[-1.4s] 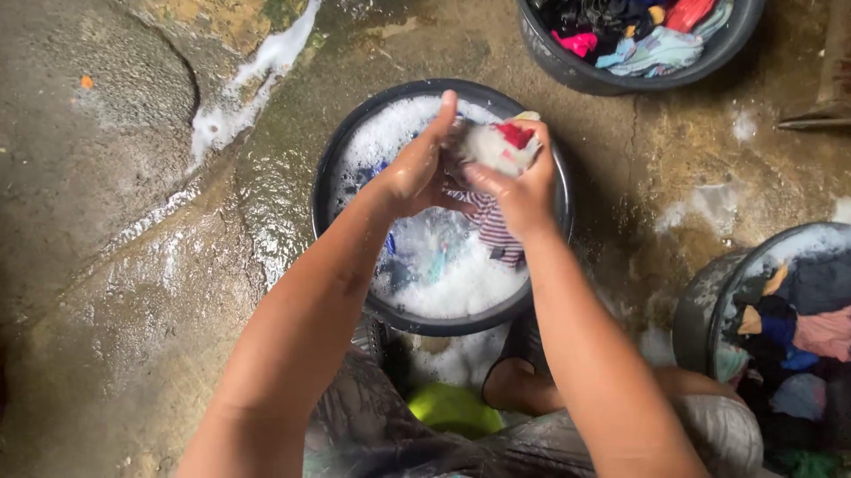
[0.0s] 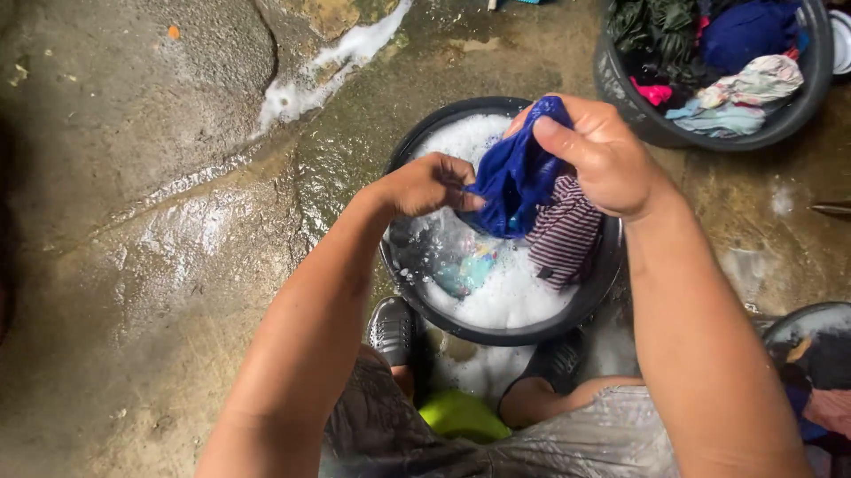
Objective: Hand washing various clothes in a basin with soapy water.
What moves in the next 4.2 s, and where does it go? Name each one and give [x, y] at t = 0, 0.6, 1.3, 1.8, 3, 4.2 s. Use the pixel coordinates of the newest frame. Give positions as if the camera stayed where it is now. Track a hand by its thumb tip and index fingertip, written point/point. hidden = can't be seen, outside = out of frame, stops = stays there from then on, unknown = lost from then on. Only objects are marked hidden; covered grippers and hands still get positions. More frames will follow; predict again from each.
royal blue garment: [519, 173] [429, 262] [532, 166] [520, 148] [702, 49] [702, 49]
turquoise patterned garment: [471, 272] [471, 272] [471, 272] [471, 272] [446, 281] [551, 150]
left hand: [479, 208]/[466, 203] [428, 247]/[435, 189] [557, 174]/[535, 160] [559, 128]/[527, 159] [485, 208]/[472, 178] [469, 236]/[472, 204]
right hand: [537, 128]/[517, 139] [442, 267]/[447, 263] [520, 217]/[503, 165] [478, 205]/[486, 197] [455, 278]/[454, 269] [591, 158]/[598, 126]

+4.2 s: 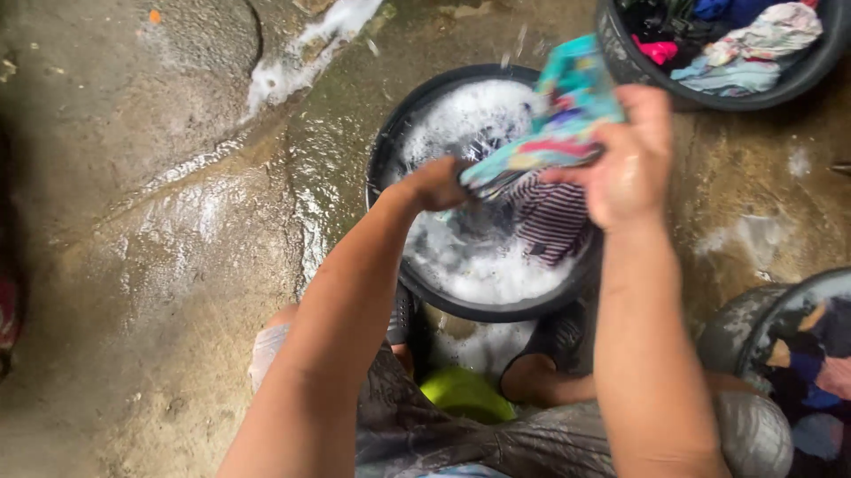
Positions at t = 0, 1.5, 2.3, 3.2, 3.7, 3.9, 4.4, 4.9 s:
turquoise patterned garment: [558, 119] hidden [747, 97] hidden hidden hidden outside [725, 19]
left hand: [475, 215]/[478, 181] [545, 206]/[554, 210] [542, 200]/[507, 187] [516, 170]/[482, 153] [610, 195]/[633, 153] [592, 193]/[593, 193] [584, 198]/[590, 201] [584, 195]/[589, 198]
right hand: [602, 126]/[610, 91] [464, 317]/[477, 312] [816, 95]/[771, 82] [480, 193]/[480, 192] [672, 108]/[682, 102] [720, 51]/[737, 45] [734, 37]/[761, 9] [711, 56]/[746, 21]

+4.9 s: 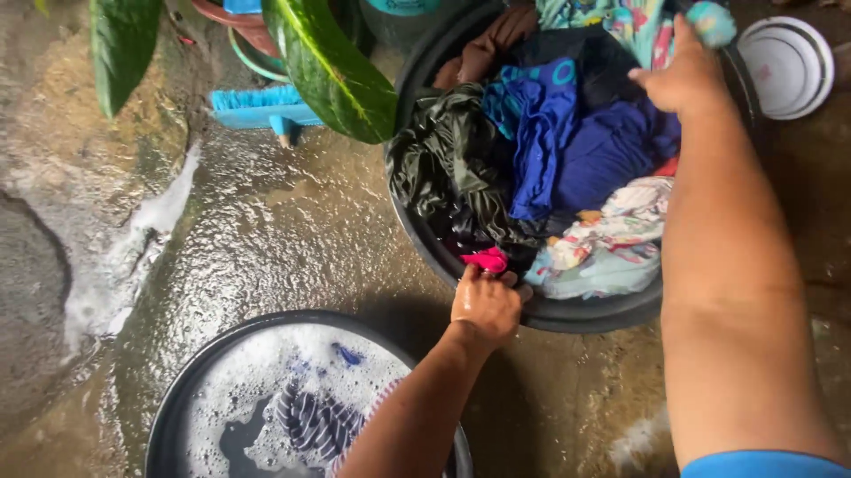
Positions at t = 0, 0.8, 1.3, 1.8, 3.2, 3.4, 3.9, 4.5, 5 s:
turquoise patterned garment: [658, 29] [654, 101] stops
pale gray garment with pink print: outside outside outside outside [284, 467] [284, 451] outside [362, 386] [605, 45]
left hand: [511, 305]/[521, 299] [517, 319]/[542, 275] [346, 381]/[338, 356] [343, 432]/[349, 382] [241, 393]/[251, 355] [257, 392]/[250, 352] [341, 354]/[359, 376] [327, 329]/[355, 315] [357, 382]/[364, 329]
right hand: [651, 73]/[689, 21] [598, 253]/[597, 226] [393, 408]/[383, 371] outside/[329, 460] [358, 362]/[309, 356] [358, 351]/[315, 353] outside [357, 399]/[378, 361] [691, 142]/[677, 115]

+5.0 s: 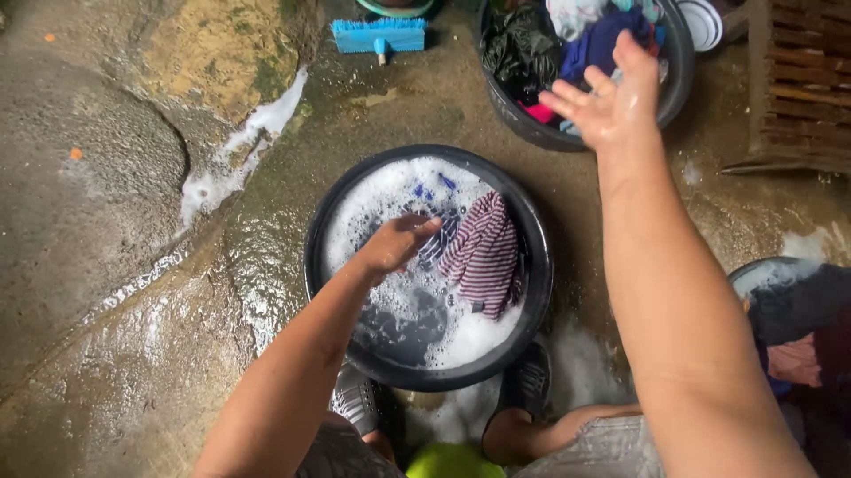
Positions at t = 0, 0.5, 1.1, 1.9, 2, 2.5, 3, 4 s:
navy garment with white stripes: [439, 236] [439, 236] [430, 242] [372, 321] [384, 303] [350, 339] [412, 309] [387, 297]
left hand: [438, 217]/[425, 218] [436, 223]/[426, 227] [418, 226]/[396, 218] [385, 217]/[381, 203] [379, 209]/[377, 203] [425, 167]/[432, 172] [392, 214]/[384, 197] [309, 132]/[316, 140]
right hand: [618, 42]/[612, 61] [507, 171]/[503, 171] [434, 285]/[431, 263] [494, 201]/[487, 169] [494, 190]/[492, 171] [475, 235]/[483, 214] [523, 161]/[525, 178] [505, 181]/[493, 151]

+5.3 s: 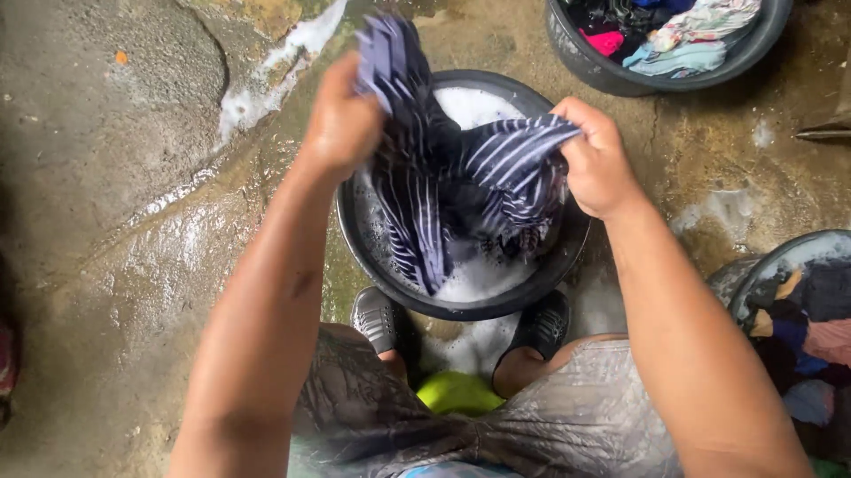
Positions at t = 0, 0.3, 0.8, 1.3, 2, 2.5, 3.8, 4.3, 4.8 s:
navy garment with white stripes: [445, 159] [495, 162] [466, 151] [470, 163] [432, 212] [413, 236] [473, 235] [450, 121] [516, 61]
left hand: [382, 95]/[396, 69] [475, 244]/[448, 182] [455, 151]/[453, 154] [416, 189]/[411, 164] [397, 224]/[392, 193] [380, 252]/[393, 252] [416, 275]/[421, 253] [421, 125]/[415, 63] [463, 128]/[437, 91]
right hand: [544, 133]/[537, 139] [537, 119]/[530, 110] [498, 152]/[510, 101] [518, 123]/[515, 121] [452, 235]/[442, 199] [463, 242]/[454, 223] [451, 256]/[447, 248] [446, 171]/[447, 110] unknown

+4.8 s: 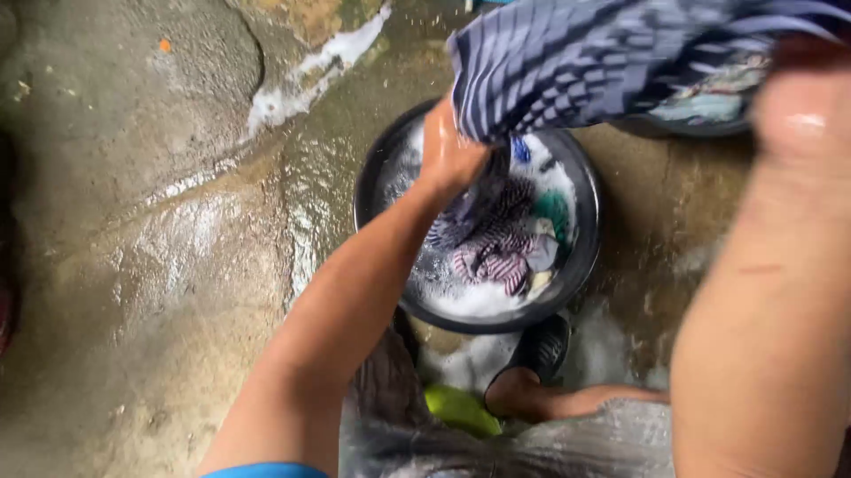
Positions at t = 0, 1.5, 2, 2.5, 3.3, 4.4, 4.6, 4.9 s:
navy garment with white stripes: [572, 66] [525, 121] [541, 116] [498, 239] [691, 123] [742, 68] stops
maroon striped garment: [497, 246] [497, 246] [497, 246] [497, 246] [497, 246] [487, 208] [479, 216] [490, 224]
left hand: [514, 121]/[490, 86] [452, 157]/[500, 51] [451, 61]/[482, 80] [517, 223]/[509, 213] [505, 140]/[493, 157] [466, 199]/[443, 174] [466, 194]/[444, 168] [462, 228]/[456, 177]

